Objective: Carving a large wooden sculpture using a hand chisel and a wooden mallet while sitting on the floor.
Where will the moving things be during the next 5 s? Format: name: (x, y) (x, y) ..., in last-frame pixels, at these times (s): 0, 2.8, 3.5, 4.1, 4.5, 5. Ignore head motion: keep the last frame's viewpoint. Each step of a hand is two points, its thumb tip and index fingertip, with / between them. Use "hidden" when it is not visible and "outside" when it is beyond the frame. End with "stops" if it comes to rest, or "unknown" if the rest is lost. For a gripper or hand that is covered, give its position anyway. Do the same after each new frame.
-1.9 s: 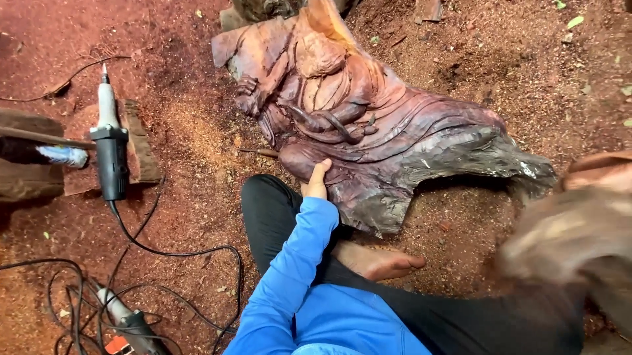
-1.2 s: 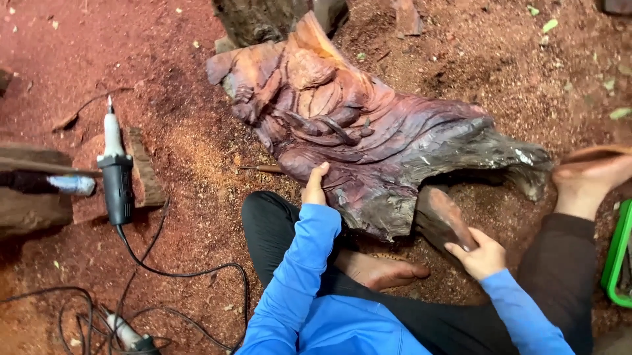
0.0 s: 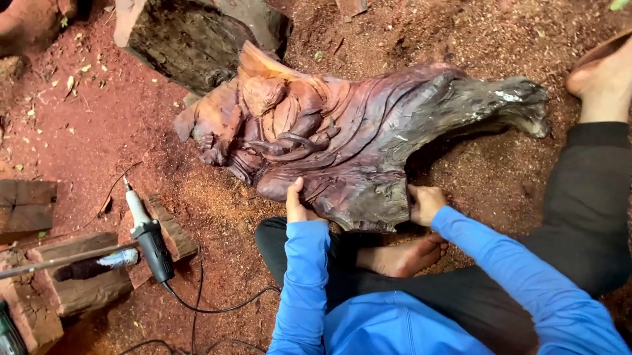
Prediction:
large carved wooden sculpture: (346, 138) (332, 133) stops
rough wooden support block: (409, 200) (287, 223) stops
wood-handled chisel: hidden (249, 182) (244, 241) (245, 241) (240, 211) (299, 127)
wooden mallet: hidden hidden (540, 292) (502, 231) (497, 239) (493, 238)
left hand: (295, 179)/(305, 180) (280, 164)/(285, 154) (258, 240)/(247, 236) (259, 235)/(251, 239) (261, 195)/(261, 193) (326, 129)/(316, 117)

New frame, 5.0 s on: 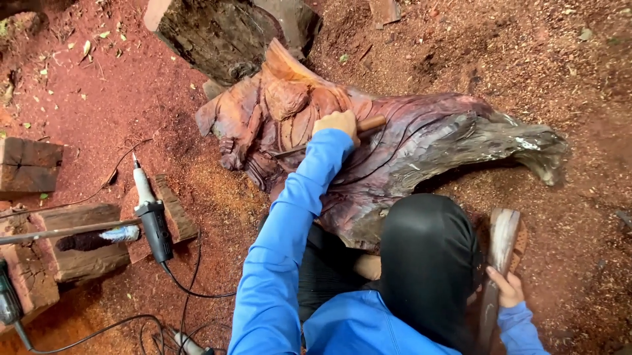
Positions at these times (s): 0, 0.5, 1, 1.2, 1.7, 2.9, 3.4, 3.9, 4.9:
wood-handled chisel: (331, 137) (226, 204) (266, 252) (267, 250) (263, 246) (399, 234) (384, 226) (383, 228) (369, 238)
wooden mallet: (498, 268) (499, 269) (514, 226) (516, 226) hidden (530, 261) (594, 300) (523, 288) (507, 276)
left hand: (354, 141)/(345, 127) (230, 200)/(232, 191) (275, 243)/(266, 248) (276, 241)/(268, 247) (272, 240)/(263, 244) (431, 255)/(434, 251) (431, 237)/(414, 239) (424, 235)/(409, 243) (406, 250)/(396, 253)
right hand: (491, 271)/(486, 268) (493, 272)/(488, 270) (498, 275)/(494, 270) (486, 277)/(484, 268) (487, 287)/(492, 269) (474, 326)/(478, 310) (508, 269)/(525, 269) (477, 264)/(487, 254) (481, 273)/(483, 269)

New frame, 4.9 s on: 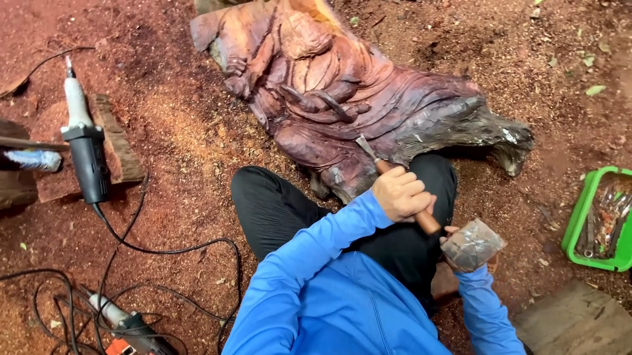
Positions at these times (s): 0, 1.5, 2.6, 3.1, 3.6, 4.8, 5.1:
wood-handled chisel: (397, 183) hidden (319, 207) (301, 203) (289, 177) (293, 162) (291, 158)
wooden mallet: (471, 247) (504, 216) (455, 209) (465, 211) (416, 227) (386, 199) (388, 193)
right hand: (449, 244)/(452, 240) (471, 261)/(480, 254) (454, 252)/(462, 239) (455, 245)/(468, 234) (441, 234)/(444, 221) (407, 202)/(393, 174) (410, 197)/(402, 175)

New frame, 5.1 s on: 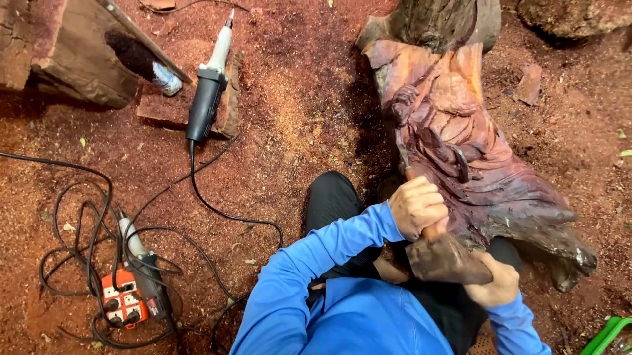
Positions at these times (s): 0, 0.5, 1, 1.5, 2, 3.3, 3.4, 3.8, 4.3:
wood-handled chisel: (416, 194) (417, 195) (402, 198) (413, 209) (419, 210) (416, 188) (416, 193) (414, 190) (411, 196)
wooden mallet: (447, 262) (435, 261) (433, 271) (437, 326) (427, 270) (443, 245) (446, 278) (445, 270) (429, 261)
left hand: (450, 218)/(439, 215) (446, 212)/(434, 214) (433, 219)/(417, 223) (440, 229)/(429, 229) (451, 226)/(429, 227) (443, 207)/(432, 209) (447, 214)/(432, 210) (447, 214)/(429, 214) (434, 216)/(426, 214)
right hand: (467, 276)/(470, 254) (470, 268)/(474, 253) (470, 277)/(476, 273) (458, 291)/(472, 287) (466, 274)/(473, 270) (480, 258)/(485, 242) (478, 261)/(482, 246) (477, 267)/(483, 255) (474, 263)/(480, 253)

